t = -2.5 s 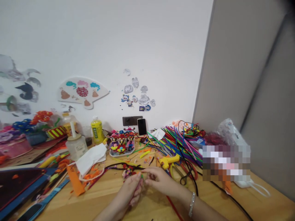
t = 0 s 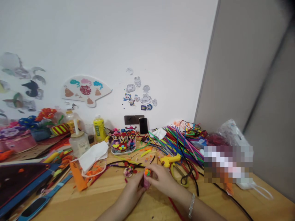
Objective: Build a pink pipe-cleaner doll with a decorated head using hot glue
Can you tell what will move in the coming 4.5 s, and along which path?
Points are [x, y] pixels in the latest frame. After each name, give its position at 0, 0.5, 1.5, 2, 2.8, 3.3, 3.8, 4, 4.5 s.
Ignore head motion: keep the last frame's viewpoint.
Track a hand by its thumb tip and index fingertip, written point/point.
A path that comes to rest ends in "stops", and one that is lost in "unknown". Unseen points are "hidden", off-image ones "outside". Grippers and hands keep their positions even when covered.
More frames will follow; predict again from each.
pink pipe-cleaner doll body with orange tip: [147, 179] [147, 179] [138, 180] [140, 179] [142, 179] [142, 183] [141, 181] [140, 181] [142, 179]
long pink pipe cleaner: hidden hidden hidden hidden [189, 142] [178, 138] [168, 155] stops
left hand: [147, 186]/[150, 182] [148, 187]/[150, 176] [149, 180]/[142, 182] [150, 180]/[143, 182] [149, 178]/[146, 181] [148, 175]/[147, 182] [144, 171]/[145, 169] [144, 172]/[144, 170] [145, 171]/[146, 171]
right hand: [147, 179]/[144, 172] [148, 178]/[145, 167] [171, 147]/[169, 146] [190, 142]/[189, 140] [193, 149]/[191, 146] [176, 145]/[174, 141] [151, 170]/[150, 173] [150, 172]/[151, 176] [149, 173]/[151, 179]

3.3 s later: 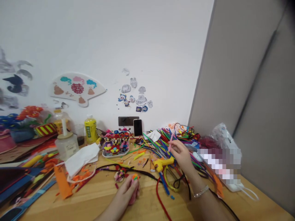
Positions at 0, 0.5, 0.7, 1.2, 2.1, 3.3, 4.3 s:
pink pipe-cleaner doll body with orange tip: [134, 188] [133, 186] [132, 186] [133, 183] [135, 185] [130, 179] [135, 179]
long pink pipe cleaner: [171, 141] [162, 158] [162, 160] [162, 161] [160, 164] [170, 187] [174, 183]
left hand: [140, 179]/[138, 186] [136, 175]/[138, 173] [136, 176]/[137, 174] [137, 176]/[138, 176] [139, 183]/[141, 182] [133, 179]/[134, 176] [135, 183]/[137, 172]
right hand: [169, 148]/[168, 144] [143, 174]/[142, 177] [142, 176]/[143, 181] [141, 177]/[143, 183] [143, 181]/[148, 187] [137, 175]/[136, 175] [137, 174]/[135, 176]

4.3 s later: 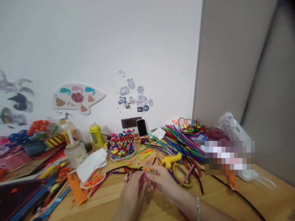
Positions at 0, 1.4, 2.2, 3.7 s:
pink pipe-cleaner doll body with orange tip: [144, 180] [143, 179] [141, 191] [141, 180]
left hand: [145, 183]/[145, 172] [145, 177]/[146, 175] [145, 179]/[145, 189] [147, 179]/[145, 175]
right hand: [145, 175]/[144, 176] [146, 175]/[146, 171] [145, 188]/[142, 181] [145, 177]/[147, 178]

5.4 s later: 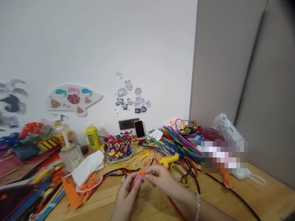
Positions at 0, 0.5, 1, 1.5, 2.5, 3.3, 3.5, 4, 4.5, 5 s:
pink pipe-cleaner doll body with orange tip: [139, 180] [139, 190] [141, 182] [141, 187] [144, 181] [142, 187] [139, 188] [142, 183] [140, 188] [141, 183]
long pink pipe cleaner: [174, 180] [174, 183] [175, 185] hidden hidden [148, 173] [147, 173] [146, 169] hidden hidden
left hand: [142, 177]/[142, 175] [143, 181]/[145, 188] [142, 184]/[143, 176] [142, 180]/[145, 183] [143, 179]/[145, 182] [143, 180]/[145, 190] [139, 181]/[143, 191] [142, 178]/[145, 183] [139, 180]/[145, 196] [140, 178]/[144, 187]
right hand: [144, 176]/[144, 179] [144, 183]/[140, 178] [142, 176]/[146, 177] [145, 181]/[144, 173] [143, 179]/[145, 179] [146, 178]/[146, 181] [147, 178]/[146, 180] [144, 176]/[144, 178] [147, 181]/[144, 186] [146, 174]/[147, 175]

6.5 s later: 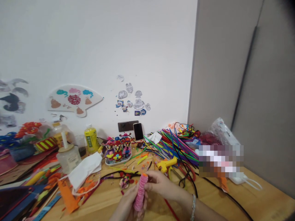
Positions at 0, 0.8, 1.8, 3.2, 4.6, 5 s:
pink pipe-cleaner doll body with orange tip: [141, 192] [139, 182] [140, 181] [144, 182] [146, 186] [148, 188]
left hand: [141, 183]/[146, 194] [142, 183]/[142, 176] [142, 186]/[140, 177] [142, 185]/[140, 179] [142, 186]/[141, 180] [144, 189]/[145, 181]
right hand: [144, 188]/[141, 186] [140, 182]/[137, 183] [141, 183]/[140, 186] [141, 184]/[140, 184] [144, 180]/[143, 182] [145, 179]/[144, 183]

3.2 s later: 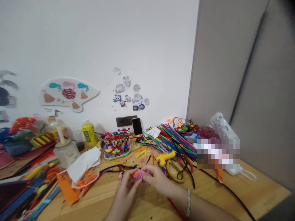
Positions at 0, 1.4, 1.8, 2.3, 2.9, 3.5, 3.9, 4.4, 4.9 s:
pink pipe-cleaner doll body with orange tip: [142, 176] [144, 179] [147, 181] [144, 177] [142, 177] stops
left hand: [141, 178]/[139, 172] [141, 179]/[140, 173] [143, 182]/[144, 175] [141, 178]/[140, 174] [140, 179]/[139, 174] [140, 179]/[139, 174] [140, 180]/[140, 174] [140, 181]/[141, 174] [141, 181]/[143, 178]
right hand: [140, 177]/[138, 177] [142, 174]/[141, 175] [143, 172]/[143, 176] [142, 170]/[141, 176] [140, 175]/[137, 176] stops

